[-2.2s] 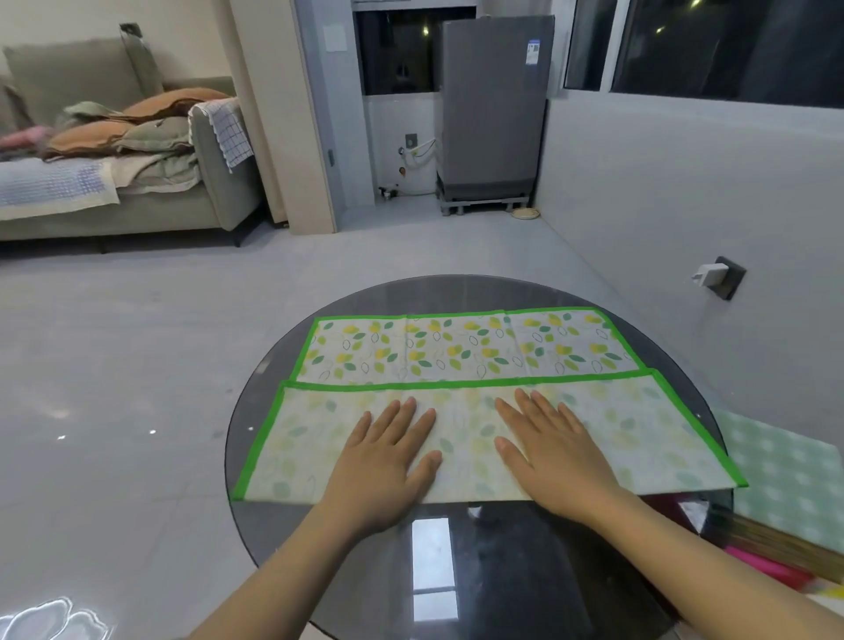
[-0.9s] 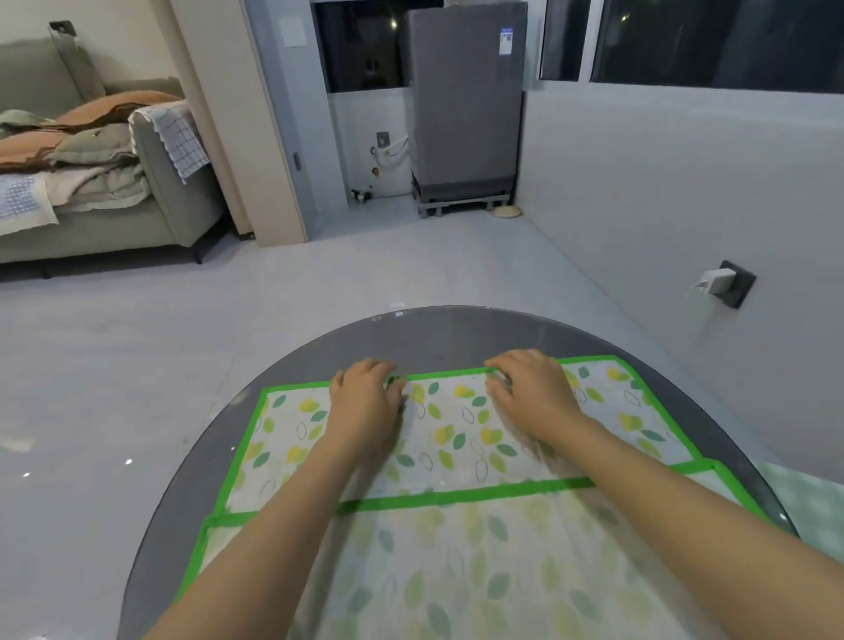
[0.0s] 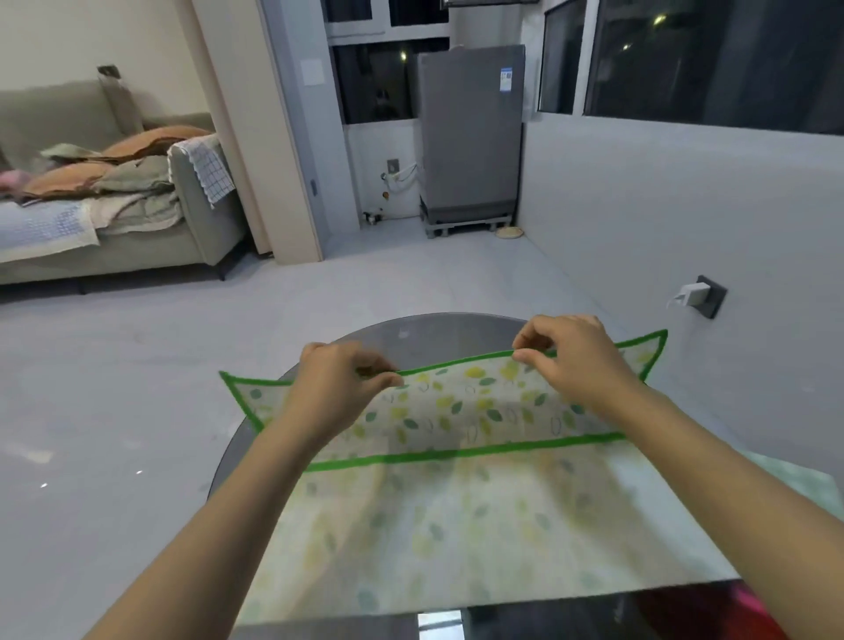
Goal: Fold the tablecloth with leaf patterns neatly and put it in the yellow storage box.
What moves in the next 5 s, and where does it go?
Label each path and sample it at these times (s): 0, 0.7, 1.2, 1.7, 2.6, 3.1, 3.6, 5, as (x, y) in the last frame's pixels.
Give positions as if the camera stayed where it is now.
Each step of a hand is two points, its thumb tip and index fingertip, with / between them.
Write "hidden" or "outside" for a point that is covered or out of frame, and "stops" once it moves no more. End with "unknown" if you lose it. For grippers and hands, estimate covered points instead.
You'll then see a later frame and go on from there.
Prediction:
leaf-patterned tablecloth with green trim: (462, 475) (472, 525) (474, 530) (472, 525) (470, 527) (470, 527) (470, 527) (483, 550)
left hand: (405, 371)/(398, 371) (419, 595)/(405, 582) (440, 503)/(436, 493) (469, 492)/(463, 442) (470, 500)/(465, 440) (439, 479)/(439, 433) (324, 489)/(318, 447) (333, 389)/(322, 431)
right hand: (512, 351)/(513, 352) (542, 574)/(547, 572) (534, 592)/(550, 581) (505, 522)/(514, 521) (585, 452)/(597, 411) (482, 475)/(477, 430) (480, 477)/(475, 432) (417, 536)/(416, 476)

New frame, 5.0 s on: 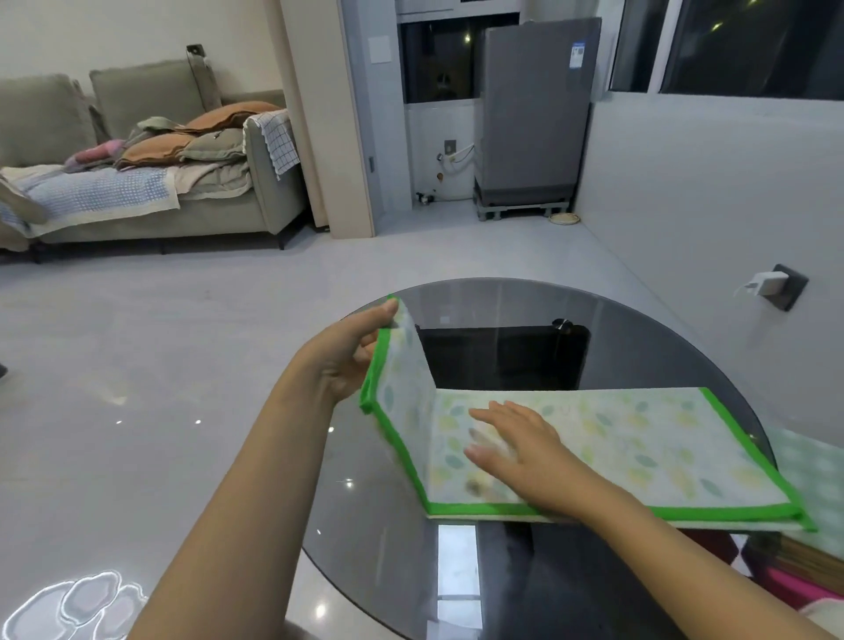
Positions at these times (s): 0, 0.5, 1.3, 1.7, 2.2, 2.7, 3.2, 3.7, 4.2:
leaf-patterned tablecloth with green trim: (527, 446) (574, 452) (591, 455) (572, 451) (568, 446) (570, 442) (566, 442) (566, 429) (574, 458)
left hand: (398, 309)/(389, 336) (552, 367)/(532, 361) (547, 409)/(551, 392) (548, 446)/(509, 422) (547, 451)/(530, 401) (538, 417)/(519, 419) (510, 379)/(494, 375) (506, 371)/(506, 382) (482, 364)/(504, 392)
right hand: (462, 447)/(464, 401) (588, 396)/(578, 412) (574, 471)/(566, 430) (616, 426)/(583, 409) (593, 472)/(590, 410) (594, 443)/(606, 395) (632, 404)/(642, 416) (630, 396)/(637, 401) (651, 391)/(638, 408)

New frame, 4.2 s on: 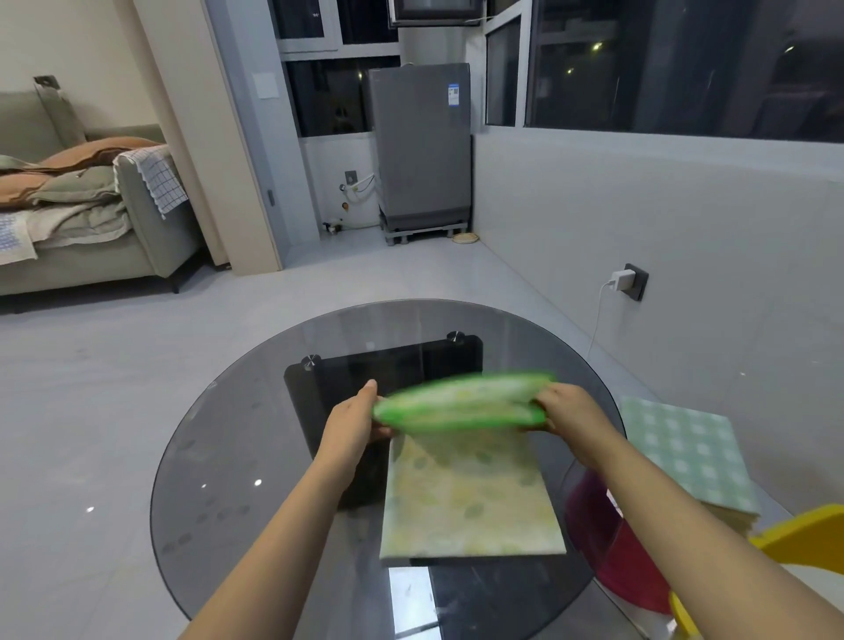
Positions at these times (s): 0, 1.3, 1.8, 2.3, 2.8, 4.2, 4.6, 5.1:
leaf-patterned tablecloth with green trim: (468, 459) (470, 485) (468, 485) (471, 467) (614, 353) (692, 446) (679, 447) (668, 454)
stack of folded cloths with green checked one: (688, 459) (688, 459) (688, 459) (688, 459) (688, 459) (688, 459) (688, 459) (696, 496)
left hand: (375, 385)/(398, 409) (428, 444)/(411, 405) (419, 438)/(409, 402) (416, 389)/(412, 391) (567, 300)/(558, 302) (659, 460)/(641, 433) (648, 465)/(628, 442) (636, 426)/(616, 453)
right hand: (522, 385)/(514, 402) (496, 435)/(507, 396) (502, 424)/(504, 415) (516, 385)/(517, 384) (703, 306)/(703, 307) (736, 480)/(741, 457) (722, 476)/(729, 456) (713, 441)/(718, 464)

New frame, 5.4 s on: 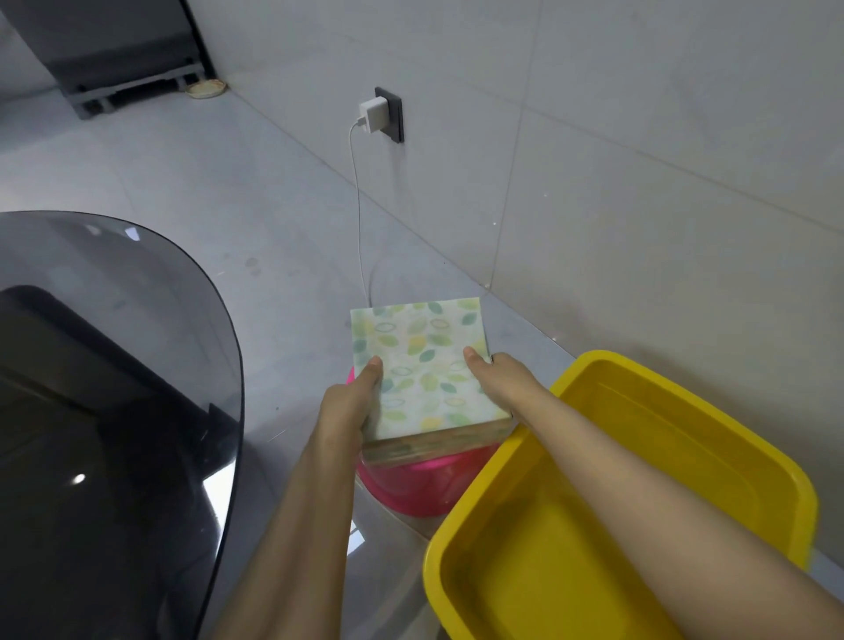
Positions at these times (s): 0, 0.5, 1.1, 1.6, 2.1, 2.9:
leaf-patterned tablecloth with green trim: (426, 368) (426, 361) (657, 460) (612, 520) (587, 531) (584, 535)
stack of folded cloths with green checked one: (435, 443) (437, 441) (669, 583) (592, 600) hidden hidden
left hand: (380, 359)/(376, 390) (376, 347)/(389, 378) (614, 427)/(579, 338) (594, 563)/(597, 445) (564, 565)/(577, 466) (561, 543)/(574, 465)
right hand: (468, 344)/(490, 357) (469, 334)/(474, 357) (715, 455)/(794, 400) (610, 519)/(686, 495) (578, 529)/(638, 509) (580, 531)/(633, 509)

